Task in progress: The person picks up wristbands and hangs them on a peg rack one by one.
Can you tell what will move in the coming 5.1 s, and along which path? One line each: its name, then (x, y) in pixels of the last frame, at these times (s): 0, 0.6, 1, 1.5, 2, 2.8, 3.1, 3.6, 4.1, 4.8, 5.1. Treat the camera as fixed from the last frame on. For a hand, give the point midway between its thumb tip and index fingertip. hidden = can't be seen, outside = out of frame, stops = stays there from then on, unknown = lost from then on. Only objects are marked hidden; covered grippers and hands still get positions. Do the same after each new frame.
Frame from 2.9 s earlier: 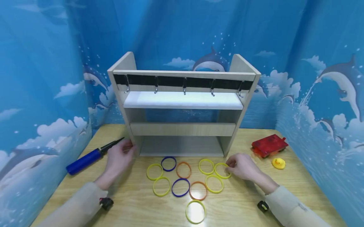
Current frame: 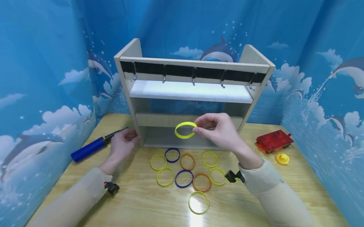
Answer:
yellow wristband: (186, 130) (172, 121) (162, 109) (144, 93) (141, 87) (139, 90) stops
right hand: (194, 129) (181, 120) (173, 111) (156, 97) (151, 91) (147, 95) (147, 95) (152, 97) (189, 125) (221, 163) (221, 170)

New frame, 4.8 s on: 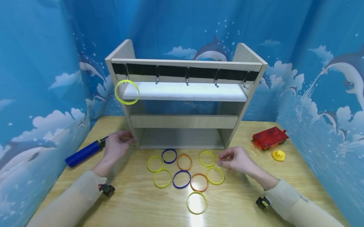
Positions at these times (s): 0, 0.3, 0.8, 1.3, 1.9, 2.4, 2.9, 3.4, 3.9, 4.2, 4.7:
yellow wristband: (215, 175) (215, 175) (215, 175) (215, 176) (216, 173) (215, 166) (207, 157) (194, 140) (175, 125) (164, 113) (142, 96)
right hand: (218, 162) (218, 169) (218, 172) (219, 171) (220, 167) (218, 161) (212, 151) (201, 138) (183, 122) (174, 111) (153, 98)

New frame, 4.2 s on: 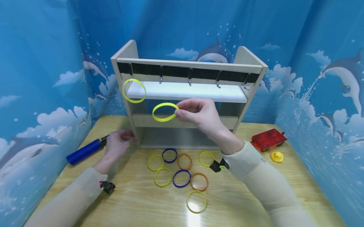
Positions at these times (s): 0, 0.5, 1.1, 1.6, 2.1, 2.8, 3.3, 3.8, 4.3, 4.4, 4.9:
yellow wristband: (166, 112) (145, 96) (133, 89) stops
right hand: (176, 110) (156, 97) (143, 90) (143, 94) (143, 95) (196, 134) (214, 153) (211, 156) stops

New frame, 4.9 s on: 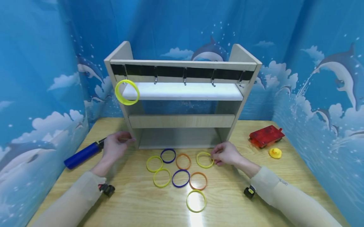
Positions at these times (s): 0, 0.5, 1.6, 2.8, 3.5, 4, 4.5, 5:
yellow wristband: (205, 160) (205, 160) (199, 146) (174, 111) (160, 90) (158, 93) stops
right hand: (211, 158) (210, 157) (206, 143) (185, 111) (171, 94) (166, 98) (165, 95) (170, 98)

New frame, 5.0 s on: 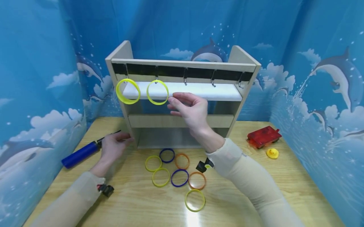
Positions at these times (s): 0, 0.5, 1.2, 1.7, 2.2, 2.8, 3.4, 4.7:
orange wristband: (197, 181) (197, 181) (197, 181) (198, 180) (198, 180) (199, 179) (199, 172) (177, 143)
right hand: (171, 98) (189, 142) (200, 173) (200, 176) (201, 175) (202, 173) (204, 166) (185, 137)

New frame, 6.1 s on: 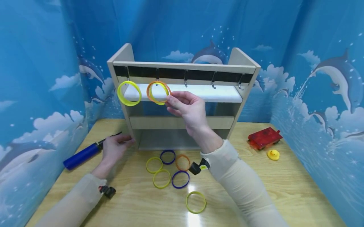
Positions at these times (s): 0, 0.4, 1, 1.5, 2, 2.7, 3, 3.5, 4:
right hand: (168, 96) (166, 99) (166, 98) (168, 99) (183, 126) (199, 185) (199, 193) stops

